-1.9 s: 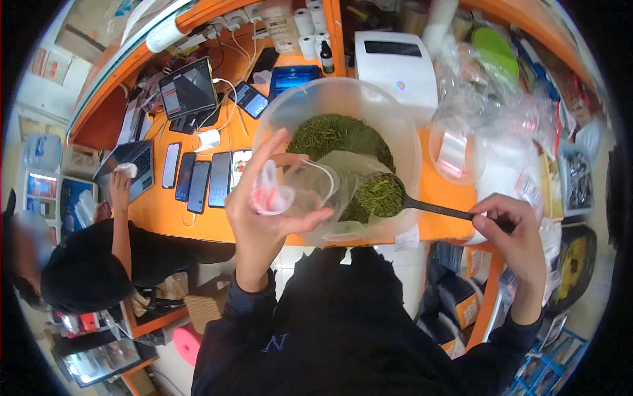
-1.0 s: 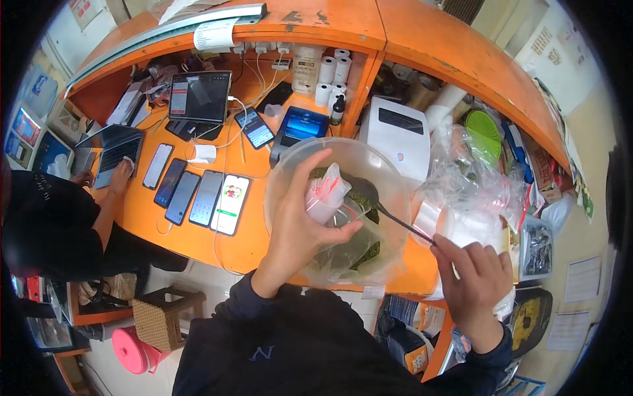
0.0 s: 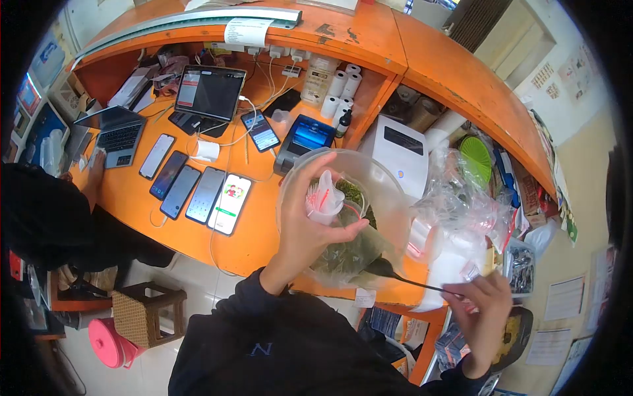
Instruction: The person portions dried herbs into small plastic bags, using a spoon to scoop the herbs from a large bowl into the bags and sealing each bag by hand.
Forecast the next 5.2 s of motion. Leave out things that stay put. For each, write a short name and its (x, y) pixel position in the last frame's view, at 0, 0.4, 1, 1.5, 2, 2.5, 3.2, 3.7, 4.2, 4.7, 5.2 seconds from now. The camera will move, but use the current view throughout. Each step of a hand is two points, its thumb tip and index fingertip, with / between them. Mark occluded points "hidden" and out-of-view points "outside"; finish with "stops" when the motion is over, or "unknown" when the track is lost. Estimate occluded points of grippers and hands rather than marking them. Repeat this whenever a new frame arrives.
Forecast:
black long-handled spoon: (408, 281) (385, 272) stops
bundle of empty zip bags: (323, 200) (333, 207) (300, 203) (322, 245) (264, 182) (229, 237) (164, 255) (202, 263) (134, 233) (131, 232) (136, 228)
small clear zip bag: (350, 208) (358, 202) (338, 207) (385, 230) (485, 180) hidden hidden hidden hidden hidden hidden
white charging cable: (210, 244) (210, 244) (210, 244) (210, 244) (210, 244) (210, 244) (210, 244) (206, 242) (147, 211) (144, 212) (150, 209)
left hand: (359, 224)/(328, 156) (373, 230)/(339, 160) (328, 195)/(330, 190) (350, 226)/(351, 213) (292, 173)/(286, 168) (227, 225)/(241, 216) (181, 240)/(181, 246) (205, 262)/(202, 262) (139, 226)/(137, 228) (137, 226)/(134, 228) (144, 221)/(142, 222)
right hand: (449, 299)/(454, 286) (368, 228)/(373, 212) (364, 200)/(367, 185) (380, 227)/(394, 211) (506, 180)/(513, 179) (391, 266)/(396, 254) (267, 307)/(260, 283) (240, 236)/(247, 212) (207, 294)/(203, 270) (189, 257)/(187, 239) (204, 313)/(201, 306)

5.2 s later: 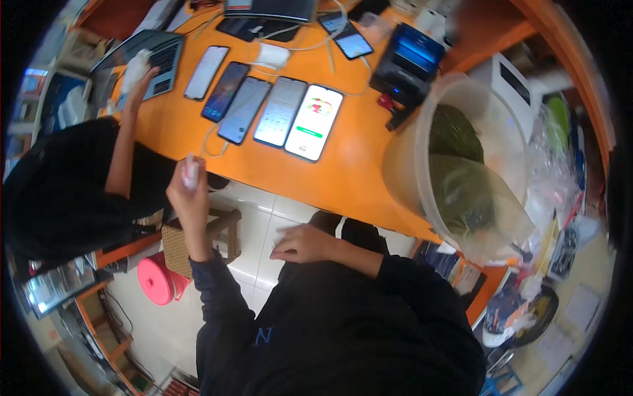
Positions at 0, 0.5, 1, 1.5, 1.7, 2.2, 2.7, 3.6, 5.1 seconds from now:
bundle of empty zip bags: (190, 173) (202, 171) (205, 186) (201, 195) (204, 195) (283, 207) (319, 197) (341, 222) (462, 306)
white charging cable: (206, 141) (214, 141) (215, 149) (213, 156) (215, 158) (248, 163) stops
left hand: (201, 162)/(197, 162) (216, 162)/(210, 164) (219, 176)/(213, 179) (213, 185)/(210, 189) (213, 185)/(210, 187) (283, 189)/(284, 186) (316, 170)/(325, 170) (361, 208)/(359, 195) (494, 268)/(478, 281)
right hand: (282, 262)/(277, 251) (422, 234)/(421, 231) (358, 233)/(360, 216) (311, 254)/(303, 244) (318, 207)/(313, 186) (422, 242)/(424, 238) (356, 237)/(360, 216) (375, 229)/(383, 223) (543, 288)/(561, 280)

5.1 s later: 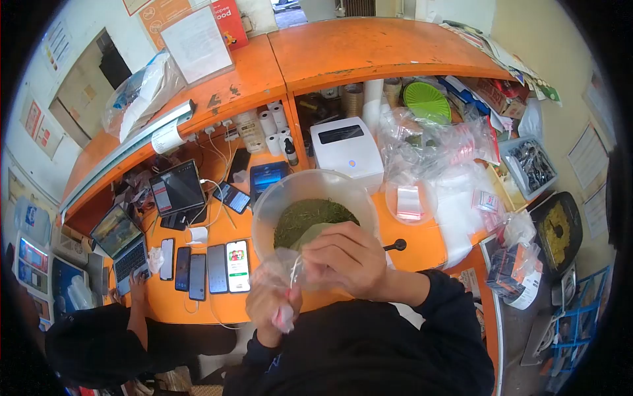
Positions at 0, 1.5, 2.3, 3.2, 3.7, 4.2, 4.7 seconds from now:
black long-handled spoon: (390, 247) (364, 243) (368, 242) (366, 253) (374, 256) (384, 250) (384, 221)
bundle of empty zip bags: (284, 315) (222, 294) (232, 281) (251, 271) (254, 270) (265, 270) (285, 247)
small clear zip bag: (289, 269) (241, 284) (251, 271) (268, 263) (270, 261) (294, 256) (310, 242)
left hand: (291, 283)/(286, 296) (248, 293)/(214, 263) (271, 279)/(219, 252) (290, 269)/(229, 244) (291, 266)/(234, 241) (311, 264)/(266, 228) (318, 254)/(285, 209)
right hand: (309, 268)/(307, 253) (391, 252)/(383, 241) (401, 245)/(385, 232) (386, 237)/(387, 240) (394, 243)/(393, 244) (417, 238)/(413, 239) (419, 217)/(416, 216)

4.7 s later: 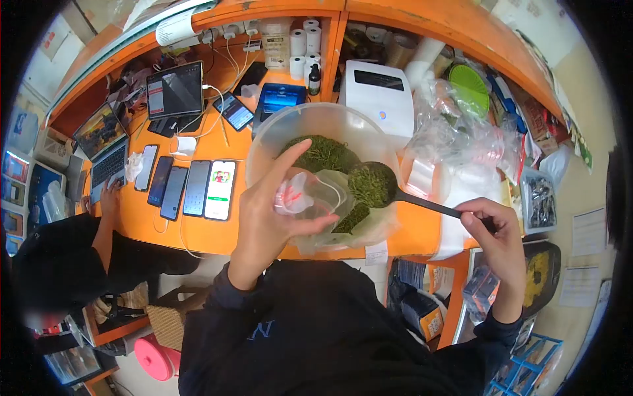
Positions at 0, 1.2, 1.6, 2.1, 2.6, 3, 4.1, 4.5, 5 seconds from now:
black long-handled spoon: (417, 201) (380, 180) (370, 166) stops
bundle of empty zip bags: (292, 195) (282, 169) (288, 177) (269, 173) (295, 216) (294, 188) (255, 185) (260, 187) (230, 214)
small clear zip bag: (326, 198) (314, 174) (321, 174) (326, 182) (361, 196) (405, 180) hidden hidden hidden
left hand: (330, 215)/(307, 145) (332, 193)/(294, 115) (335, 194)/(295, 121) (311, 173)/(311, 159) (327, 194)/(326, 189) (332, 182)/(328, 177) (257, 166)/(251, 148) (257, 168)/(262, 143) (258, 197)/(271, 203)
right hand: (462, 215)/(456, 211) (458, 220)/(453, 196) (396, 170)/(402, 138) (352, 177)/(350, 163) (346, 196)/(362, 162) (451, 158)/(480, 142) (289, 176)/(284, 162) (288, 160)/(286, 151) (304, 122)/(308, 111)

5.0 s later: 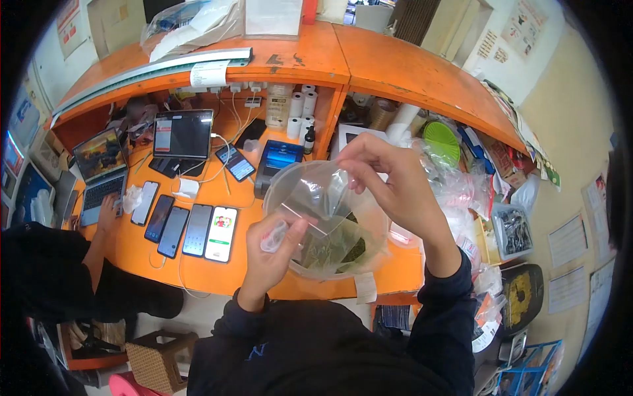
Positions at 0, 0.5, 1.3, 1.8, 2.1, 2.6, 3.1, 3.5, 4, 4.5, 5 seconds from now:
black long-handled spoon: (370, 206) (370, 206) (370, 206) (370, 206) (301, 211) (319, 214) (377, 220) (417, 256) (368, 252) (364, 253) (372, 256)
bundle of empty zip bags: (275, 236) (288, 257) (309, 278) (280, 266) (213, 248) (191, 256) (224, 243) (225, 247) (233, 251) (246, 248) (257, 239)
small clear zip bag: (320, 198) (333, 248) (316, 217) (302, 240) (237, 248) (213, 265) (246, 259) (248, 264) (255, 265) (265, 251) (274, 242)
left hand: (302, 222)/(307, 228) (321, 239)/(318, 246) (322, 236)/(320, 232) (332, 267)/(258, 206) (229, 261)/(211, 220) (178, 262)/(200, 238) (214, 254)/(229, 216) (211, 257)/(227, 214) (239, 259)/(229, 214) (275, 261)/(235, 217) (287, 251)/(244, 209)
right hand: (345, 170)/(346, 163) (324, 263)/(325, 238) (343, 216)/(333, 183) (393, 183)/(391, 178) (326, 197)/(325, 198) (325, 212)/(343, 220) (403, 229)/(399, 221) (456, 260)/(453, 256) (395, 268)/(394, 260) (388, 268)/(382, 260) (394, 258)/(388, 259)

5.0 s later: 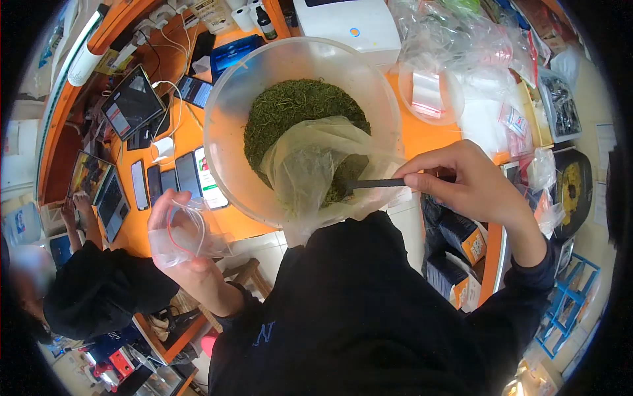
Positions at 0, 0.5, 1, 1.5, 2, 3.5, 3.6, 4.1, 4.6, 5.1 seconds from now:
black long-handled spoon: (376, 183) (376, 187) (377, 190) (384, 178) (402, 180) (394, 74) (411, 80) (242, 76) stops
bundle of empty zip bags: (172, 245) (173, 244) (177, 248) (193, 255) (204, 244) (213, 145) (210, 147) (205, 158) (209, 200) (192, 164)
small clear zip bag: (200, 230) (204, 222) (205, 227) (220, 229) (244, 216) (254, 142) (253, 145) (238, 135) (270, 156) (412, 42)
left hand: (199, 262)/(160, 193) (214, 260)/(159, 183) (221, 263)/(166, 186) (253, 261)/(183, 190) (281, 235)/(218, 177) (281, 160)/(210, 79) (280, 159)/(204, 81) (268, 146)/(207, 92) (230, 156)/(233, 146) (202, 126)/(209, 103)
right hand: (415, 182)/(406, 182) (376, 207)/(376, 205) (419, 191)/(412, 188) (425, 189)/(421, 183) (446, 191)/(441, 183) (476, 149)/(463, 102) (460, 131)/(457, 98) (255, 141)/(239, 125) (246, 162)/(225, 106) outside

